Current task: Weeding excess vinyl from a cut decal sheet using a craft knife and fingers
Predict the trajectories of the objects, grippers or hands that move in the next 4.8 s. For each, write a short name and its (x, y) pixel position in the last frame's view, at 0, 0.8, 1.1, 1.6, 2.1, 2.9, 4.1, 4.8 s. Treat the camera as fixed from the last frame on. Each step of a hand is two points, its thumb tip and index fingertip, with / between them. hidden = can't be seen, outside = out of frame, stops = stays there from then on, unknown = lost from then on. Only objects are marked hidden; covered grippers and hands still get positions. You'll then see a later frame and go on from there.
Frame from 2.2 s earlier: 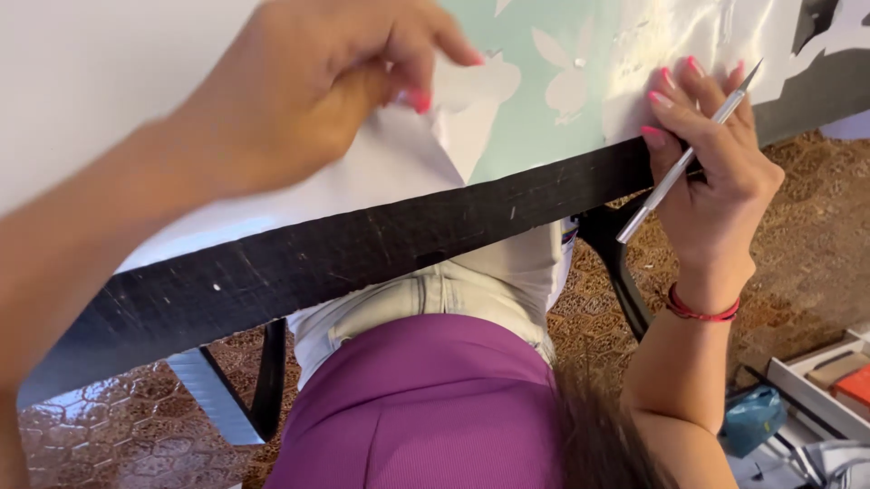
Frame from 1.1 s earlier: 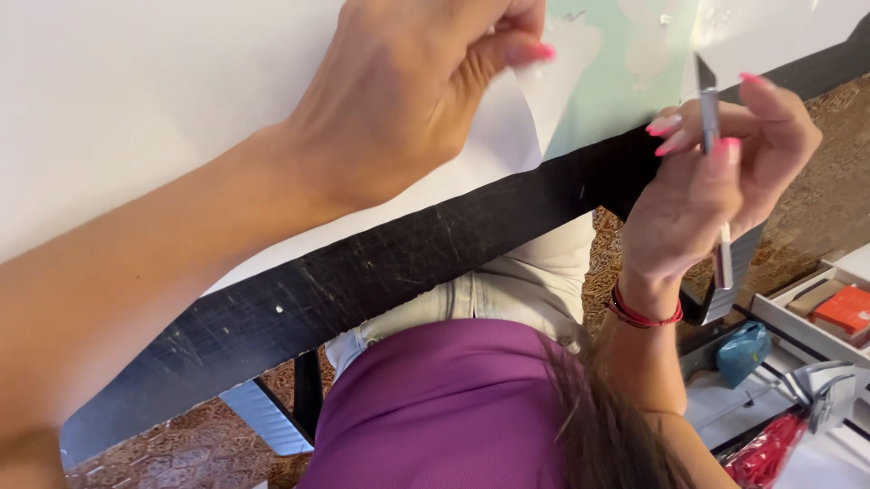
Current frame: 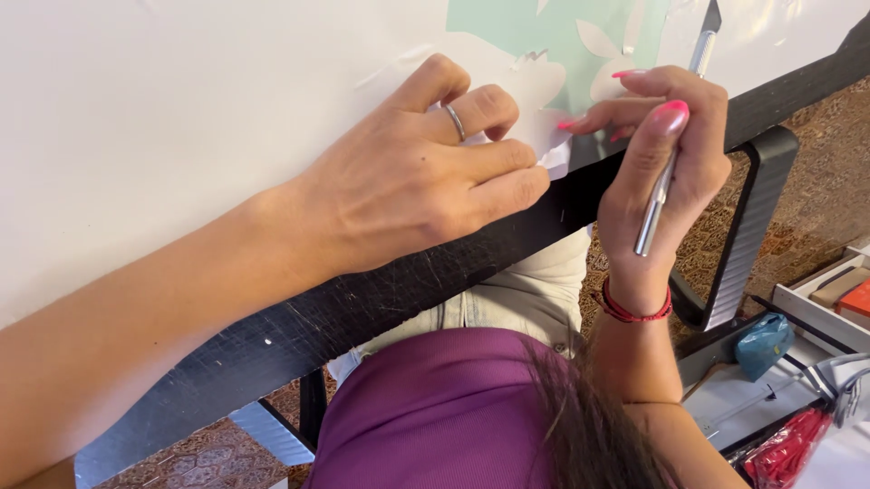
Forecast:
silver craft knife: (678, 129) (695, 129) (690, 130) (698, 155) (692, 118) (621, 4) outside (785, 13)
white excess vinyl piece: (546, 156) (476, 155) (442, 140) (448, 81) (483, 108) (458, 179) (470, 143) (469, 124)
left hand: (522, 145)/(520, 170) (466, 64)/(414, 109) (410, 13)/(361, 87) (473, 110)/(413, 161) (517, 133)/(444, 161) (495, 119)/(422, 152) (524, 318)/(463, 331) (520, 253)/(449, 288)
right hand: (675, 109)/(635, 92) (706, 108)/(659, 94) (698, 116)/(641, 107) (743, 191)/(673, 113) (661, 88)/(657, 74) outside/(586, 47) outside/(597, 12) outside/(688, 22)

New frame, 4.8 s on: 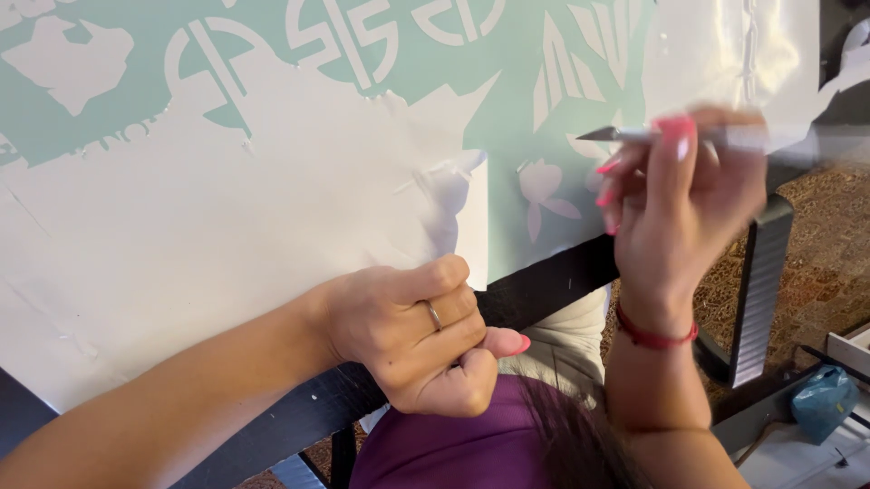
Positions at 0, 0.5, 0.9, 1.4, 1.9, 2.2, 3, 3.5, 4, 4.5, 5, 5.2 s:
silver craft knife: (720, 136) (585, 238) (589, 236) (607, 239) (618, 232) (613, 235) (545, 290) (579, 282) (576, 287) (504, 292) stops
white excess vinyl piece: (472, 224) (474, 227) (476, 227) (463, 218) (430, 223) (401, 233) (444, 248) (372, 238) (363, 230) (354, 231) (346, 220) (343, 215)
left hand: (516, 327)/(458, 357) (519, 327)/(462, 353) (523, 351)/(462, 375) (501, 307)/(452, 355) (456, 310)/(403, 375) (307, 288)/(287, 334) (433, 325)/(360, 347) (295, 285)/(265, 344) (341, 235)/(268, 297) (306, 257)/(285, 295) (271, 253)/(263, 270) (268, 250)/(263, 264)
right hand: (679, 121)/(649, 137) (560, 236)/(561, 235) (559, 234)/(553, 229) (584, 236)/(570, 237) (592, 217)/(575, 225) (590, 217)/(575, 221) (512, 308)/(498, 286) (551, 292)/(534, 276) (551, 288)/(532, 274) (476, 293)/(448, 274) stops

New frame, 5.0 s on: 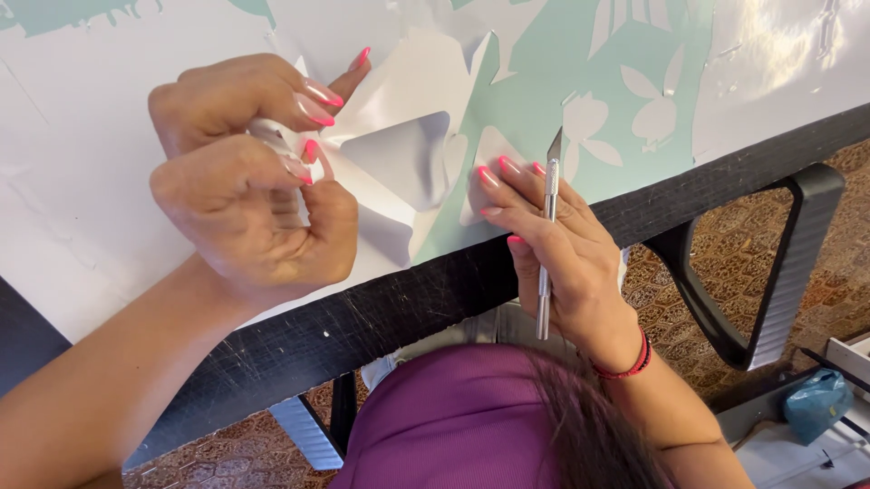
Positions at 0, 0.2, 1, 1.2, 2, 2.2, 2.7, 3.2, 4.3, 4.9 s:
silver craft knife: (549, 232) (551, 231) (580, 129) (578, 124) (575, 114) (577, 118) (515, 212) (509, 223) (520, 213) (547, 208)
white excess vinyl piece: (394, 125) (390, 120) (438, 159) (431, 154) (323, 148) (329, 154) (378, 148) (345, 195) hidden (294, 141)
left hand: (308, 157)/(302, 169) (306, 153)/(300, 168) (435, 206)/(394, 281) (405, 242)/(395, 289) (313, 232)/(328, 286) (339, 238)/(309, 239) (353, 128)/(310, 206) (343, 180)/(323, 293) unknown
right hand: (526, 233)/(488, 214) (526, 232)/(490, 216) (546, 107)/(520, 97) (546, 101)/(522, 103) (552, 81)/(530, 90) (551, 83)/(530, 88) (489, 236)/(469, 220) (479, 233)/(453, 218) (492, 234)/(480, 225) (521, 227)/(498, 228)

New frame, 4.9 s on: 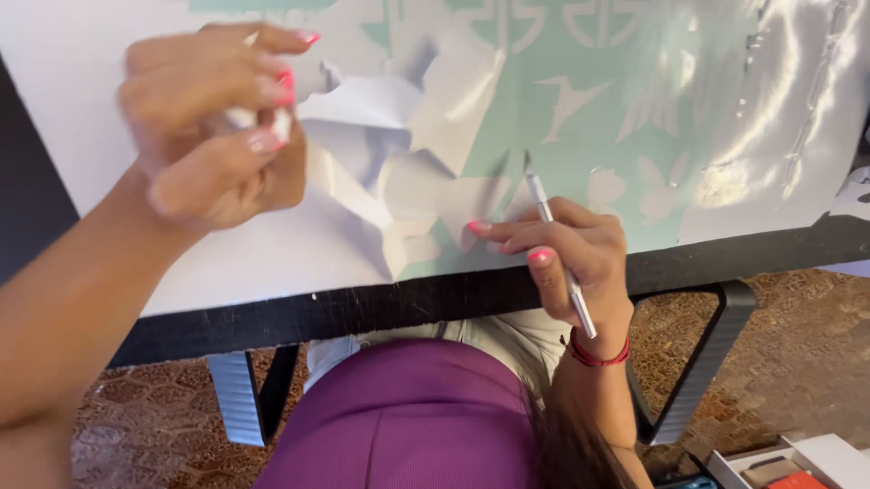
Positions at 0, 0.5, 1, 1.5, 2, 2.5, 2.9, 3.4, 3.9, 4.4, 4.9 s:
silver craft knife: (559, 244) (542, 239) (545, 235) (585, 241) (509, 183) (502, 182) (507, 180) (510, 207) (540, 207) (490, 202) (534, 211)
white excess vinyl piece: (387, 122) (343, 130) (342, 131) (367, 118) (348, 131) (341, 132) (334, 141) (349, 147) (351, 139) (363, 139) (349, 128)
left hand: (289, 100)/(260, 134) (211, 101)/(110, 102) (292, 111)/outside (322, 102)/outside (290, 108)/outside (271, 111)/outside (275, 137)/(205, 2) (319, 148)/(273, 2) (312, 138)/outside (325, 131)/(286, 7) (301, 119)/outside
right hand: (540, 251)/(507, 251) (520, 247)/(491, 248) (526, 243)/(491, 241) (574, 248)/(529, 238) (477, 181)/(469, 168) (468, 181)/(466, 176) (479, 174)/(476, 183) (477, 219)/(468, 205) (505, 212)/(487, 201) (466, 192)/(458, 197) (506, 207)/(495, 199)

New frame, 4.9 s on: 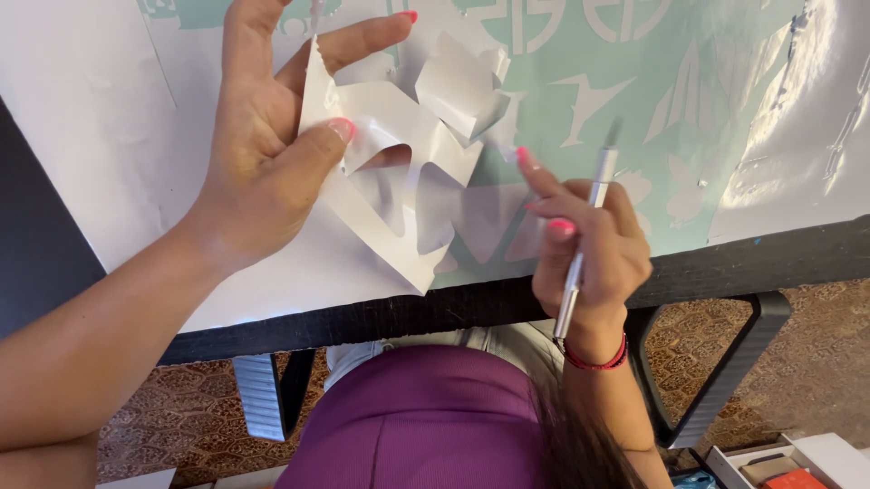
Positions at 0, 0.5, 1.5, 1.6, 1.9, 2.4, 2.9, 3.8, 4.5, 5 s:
silver craft knife: (587, 228) (563, 214) (565, 181) (561, 180) (571, 177) (575, 176) (649, 215) (544, 248) (531, 243) (528, 241)
white excess vinyl piece: (398, 139) (413, 148) (379, 149) (381, 149) (365, 155) (329, 149) (339, 124) (326, 133) (329, 138) (320, 122)
left hand: (346, 127)/outside (369, 140)/(342, 11) (322, 141)/(251, 10) (301, 134)/outside (276, 154)/(198, 11) (232, 119)/outside (318, 141)/(258, 79) (222, 53)/(296, 166) (247, 82)/(350, 32) (211, 62)/(304, 32)
right hand: (562, 226)/(541, 212) (527, 222)/(515, 193) (532, 171)/(522, 157) (535, 164)/(518, 155) (548, 157)/(521, 159) (548, 161)/(522, 159) (680, 227)/(620, 182) (514, 207)/(516, 212) (501, 205)/(503, 209) (503, 204)/(502, 209)

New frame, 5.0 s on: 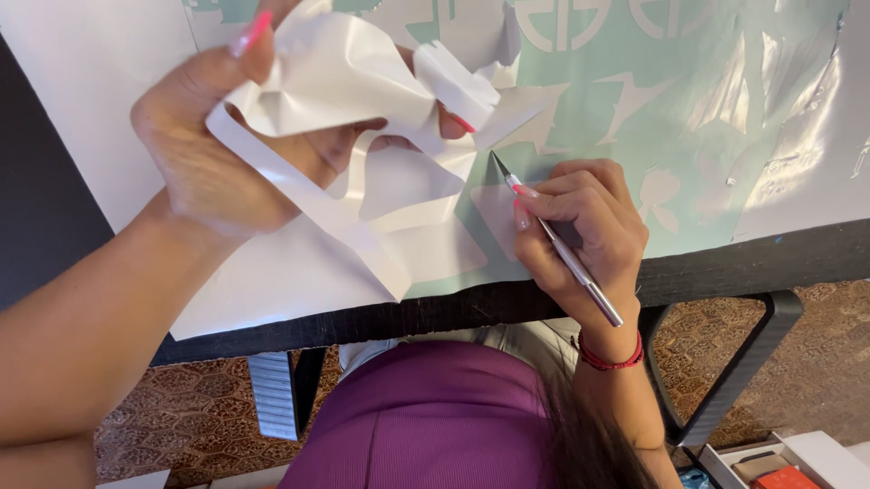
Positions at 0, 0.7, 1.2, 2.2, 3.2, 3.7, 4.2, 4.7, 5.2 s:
silver craft knife: (555, 239) (660, 180) (817, 186) (713, 185) (638, 210) (597, 88) (592, 86) (564, 95) (574, 99)
white excess vinyl piece: (364, 115) (347, 86) (341, 84) (332, 83) (301, 125) (297, 130) (299, 115) (286, 174) (257, 138)
left hand: (266, 52)/(350, 24) (240, 35)/(307, 25) (212, 32)/outside outside (142, 101)/outside (172, 90)/outside (159, 118)/outside (165, 272)/(122, 177) (82, 137)/(106, 62)
right hand: (529, 202)/(529, 207) (638, 118)/(616, 81) outside/(860, 140) (732, 173)/(679, 114) (634, 181)/(597, 150) (586, 38)/(528, 37) (566, 46)/(522, 50) (531, 68)/(493, 58) (556, 62)/(513, 56)

